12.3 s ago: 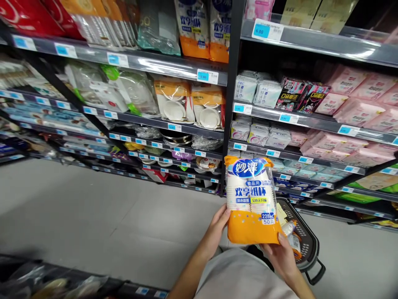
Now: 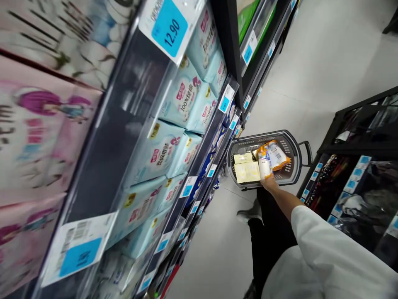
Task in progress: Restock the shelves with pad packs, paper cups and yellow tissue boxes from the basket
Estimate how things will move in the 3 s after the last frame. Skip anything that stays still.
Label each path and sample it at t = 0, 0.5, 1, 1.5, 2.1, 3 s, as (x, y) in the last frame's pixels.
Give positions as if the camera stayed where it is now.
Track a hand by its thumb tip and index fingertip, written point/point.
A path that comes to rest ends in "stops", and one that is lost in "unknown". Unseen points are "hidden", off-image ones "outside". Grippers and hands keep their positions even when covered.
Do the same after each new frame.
orange and white paper cup pack: (265, 164) (268, 163) (251, 240) outside hidden hidden
right hand: (262, 180)/(267, 178) (268, 176)/(271, 176) (267, 278)/(264, 258) unknown

